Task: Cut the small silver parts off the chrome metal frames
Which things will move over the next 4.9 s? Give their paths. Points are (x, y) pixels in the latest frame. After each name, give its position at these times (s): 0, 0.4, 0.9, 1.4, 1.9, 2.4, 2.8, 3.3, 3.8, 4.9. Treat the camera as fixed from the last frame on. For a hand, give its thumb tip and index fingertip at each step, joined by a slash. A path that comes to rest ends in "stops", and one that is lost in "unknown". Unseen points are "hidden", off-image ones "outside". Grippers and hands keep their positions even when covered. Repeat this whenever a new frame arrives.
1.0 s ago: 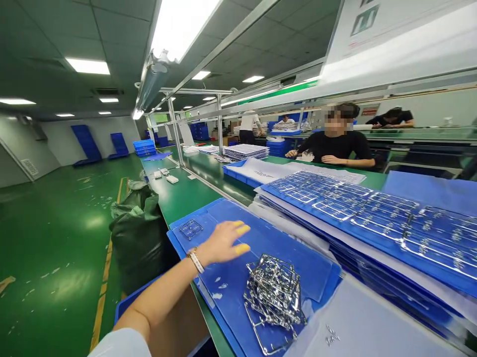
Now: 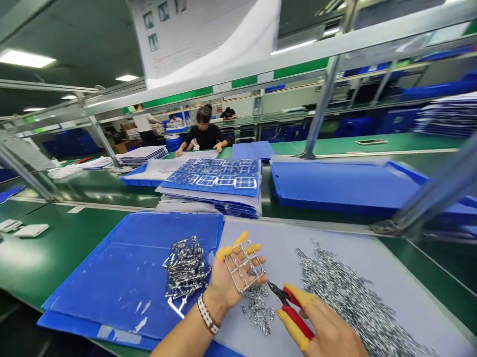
red-handled cutters: (291, 306) (264, 287) (264, 288) (266, 289) (274, 283) (272, 281) (276, 294) (272, 291) (266, 300) (280, 274)
chrome metal frame: (244, 266) (253, 275) (253, 276) (254, 277) (255, 279) (255, 278) (252, 275) (253, 276) (251, 273) (268, 283)
left hand: (231, 242)/(244, 231) (242, 250)/(258, 246) (245, 253)/(260, 248) (248, 257)/(260, 251) (244, 254)/(264, 255) (247, 256)/(264, 257) (239, 250)/(260, 253) (240, 252)/(259, 254) (238, 249)/(255, 250) (275, 296)/(265, 259)
right hand: (284, 306)/(282, 285) (264, 290)/(264, 276) (264, 290)/(264, 276) (268, 292)/(267, 275) (275, 282)/(278, 275) (274, 282)/(278, 277) (278, 294)/(281, 286) (276, 293)/(278, 289) (269, 302)/(270, 293) (269, 274)/(269, 269)

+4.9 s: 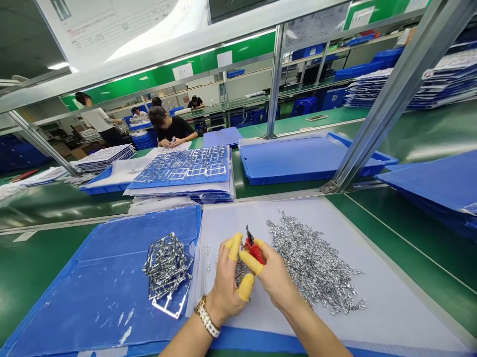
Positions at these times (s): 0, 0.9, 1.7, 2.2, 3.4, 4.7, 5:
red-handled cutters: (253, 248) (242, 261) (240, 262) (240, 262) (249, 258) (251, 270) (250, 269)
chrome metal frame: (241, 260) (227, 258) (228, 259) (229, 258) (233, 263) (227, 259) (228, 259)
left hand: (248, 270)/(238, 238) (210, 233)/(230, 229) (216, 237)/(233, 231) (217, 238)/(233, 232) (217, 238)/(236, 235) (210, 235)/(230, 232) (211, 236)/(230, 232)
right hand: (243, 251)/(245, 246) (241, 264)/(237, 251) (238, 265)/(238, 253) (239, 265)/(239, 252) (252, 258)/(253, 255) (252, 270)/(256, 268) (251, 269)/(254, 267)

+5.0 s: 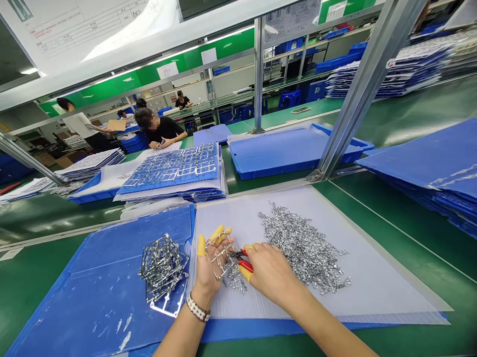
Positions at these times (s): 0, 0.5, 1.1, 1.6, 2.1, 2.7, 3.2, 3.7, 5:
red-handled cutters: (244, 261) (241, 260) (234, 267) (236, 268) (272, 267) (264, 272) (265, 279) (266, 280) (273, 279)
left hand: (204, 233)/(223, 227) (205, 235)/(223, 228) (201, 234)/(219, 226) (201, 235)/(218, 226) (159, 258)/(160, 228) (211, 272)/(218, 253) (238, 266)/(240, 268) (227, 251)/(232, 256) (230, 263)/(233, 247)
right hand: (245, 260)/(248, 258) (246, 262)/(246, 258) (237, 268)/(238, 264) (240, 269)/(241, 266) (267, 267)/(264, 257) (260, 274)/(257, 259) (262, 279)/(256, 263) (261, 281)/(256, 264) (265, 279)/(261, 259)

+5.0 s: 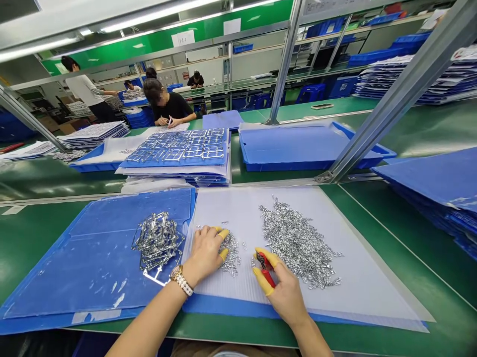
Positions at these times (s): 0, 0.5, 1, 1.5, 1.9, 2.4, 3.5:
red-handled cutters: (265, 268) (265, 271) (265, 272) (265, 247) (255, 249) (253, 248) hidden
left hand: (225, 248)/(230, 233) (222, 237)/(224, 236) (226, 236)/(230, 239) (236, 248)/(241, 245) (232, 249)/(240, 242) (237, 243)/(240, 246) (147, 257)/(136, 225)
right hand: (258, 267)/(257, 249) (259, 269)/(258, 251) (259, 270)/(258, 251) (254, 249)/(252, 247) (242, 249)/(243, 245) (240, 246)/(242, 240) unknown

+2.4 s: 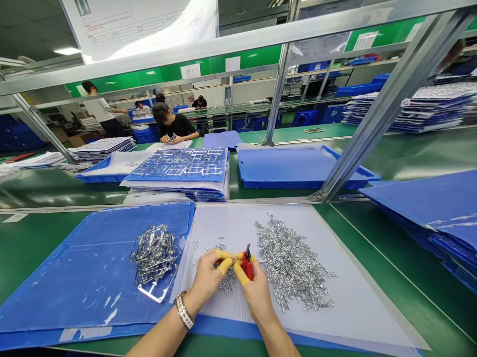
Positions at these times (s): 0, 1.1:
left hand: (232, 258)/(235, 261) (144, 267)/(137, 235)

